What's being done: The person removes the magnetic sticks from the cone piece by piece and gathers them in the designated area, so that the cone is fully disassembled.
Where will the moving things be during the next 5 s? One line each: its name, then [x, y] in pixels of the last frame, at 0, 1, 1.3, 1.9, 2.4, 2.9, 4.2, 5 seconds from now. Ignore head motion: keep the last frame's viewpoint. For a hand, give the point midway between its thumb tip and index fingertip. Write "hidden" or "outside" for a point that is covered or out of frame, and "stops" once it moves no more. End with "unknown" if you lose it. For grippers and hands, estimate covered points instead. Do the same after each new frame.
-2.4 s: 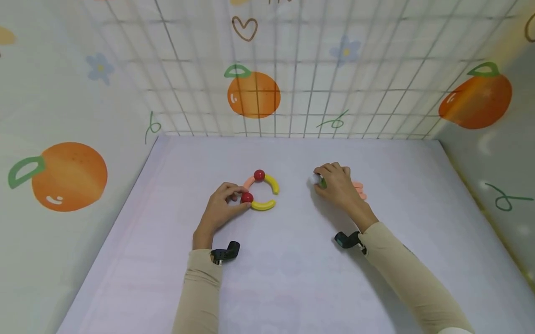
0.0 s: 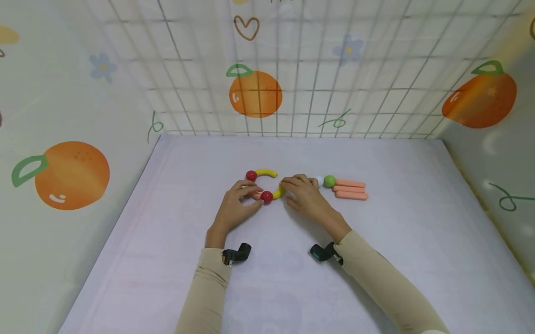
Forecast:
yellow curved magnetic stick: [279, 192] [300, 195] [327, 197] [350, 204] stops
right hand: [281, 192] [297, 198] [321, 199] [347, 206] [348, 204] [344, 204] [278, 194] [273, 200]

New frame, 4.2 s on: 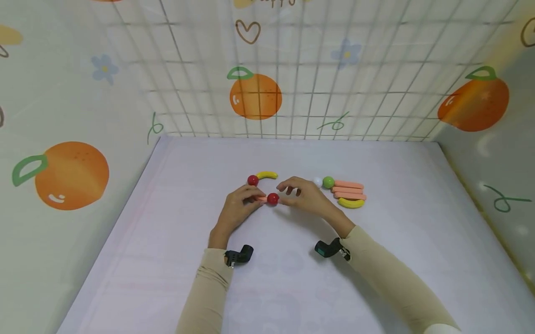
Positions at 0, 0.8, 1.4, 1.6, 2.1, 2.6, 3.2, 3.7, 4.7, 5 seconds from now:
red ball: [273, 199] [274, 199] [298, 188] [306, 181] stops
pink curved magnetic stick: [259, 197] [260, 198] [259, 198] [259, 198] [259, 198] [258, 197] [259, 197] [273, 202] [292, 203] [307, 203]
red ball: [252, 180] [253, 181] [252, 181] [252, 181] [252, 181] [252, 181] [254, 182] [259, 195] stops
left hand: [263, 200] [262, 200] [262, 200] [262, 200] [262, 200] [260, 193] [253, 183] [261, 194] stops
right hand: [278, 195] [273, 201] [296, 190] [303, 183] [305, 182] [305, 180] [294, 195] [282, 201] [298, 207] [315, 209]

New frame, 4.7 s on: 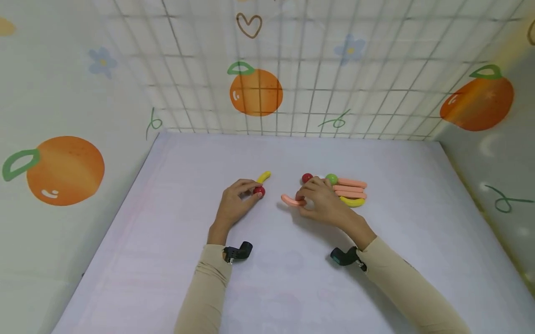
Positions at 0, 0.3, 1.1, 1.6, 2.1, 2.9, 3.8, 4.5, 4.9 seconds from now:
pink curved magnetic stick: [292, 201] [309, 202] [333, 211] [344, 212] [349, 214] [354, 212] stops
right hand: [299, 206] [315, 207] [337, 216] [347, 217] [351, 217] [356, 216] [356, 213] [354, 208] [349, 207]

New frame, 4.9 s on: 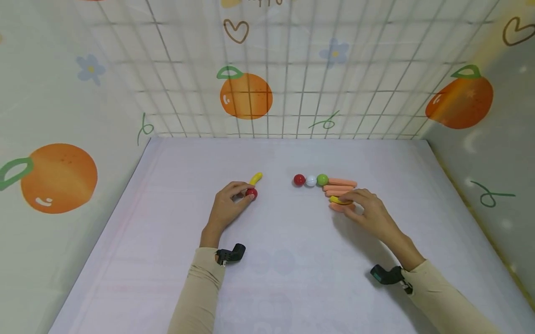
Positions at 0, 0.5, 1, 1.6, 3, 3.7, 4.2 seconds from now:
right hand: [339, 206] [331, 205] [327, 204] [322, 205] [305, 204] [297, 203] [293, 204]

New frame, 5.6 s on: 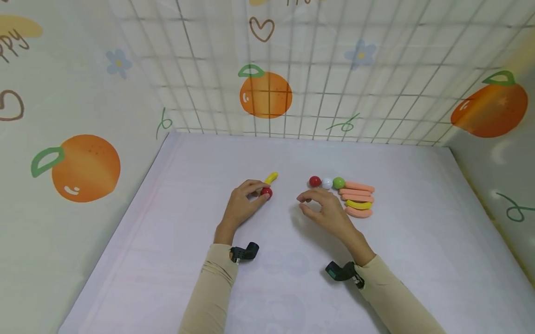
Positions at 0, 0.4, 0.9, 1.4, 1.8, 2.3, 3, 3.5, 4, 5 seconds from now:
red ball: [266, 193] [266, 193] [267, 193] [270, 192] [270, 192] [270, 193] [272, 191] [273, 196] [275, 197] [303, 179]
right hand: [297, 203] [291, 201] [284, 197] [282, 197] [278, 196] [276, 192] [269, 192] [270, 198] [272, 199] [300, 180]

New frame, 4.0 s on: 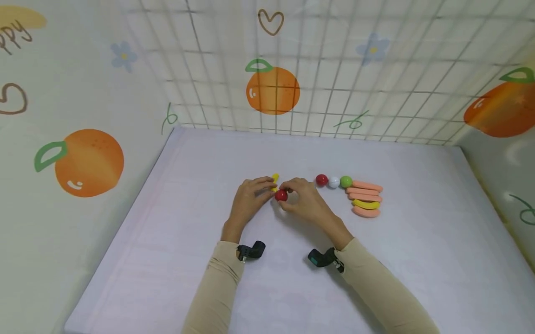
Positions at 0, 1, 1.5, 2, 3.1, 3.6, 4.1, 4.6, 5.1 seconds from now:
red ball: [281, 195] [310, 178] [311, 180] stops
yellow curved magnetic stick: [275, 182] [275, 183] [273, 183] [274, 183] [294, 186] [313, 195] [323, 202] [334, 209] [344, 215]
left hand: [273, 190] [274, 190] [270, 184] [269, 183] [280, 184] [297, 192] [308, 199] [316, 204] [326, 211]
right hand: [279, 197] [307, 178] [302, 178] [276, 189] [299, 192] [318, 201] [329, 208] [341, 215] [351, 221]

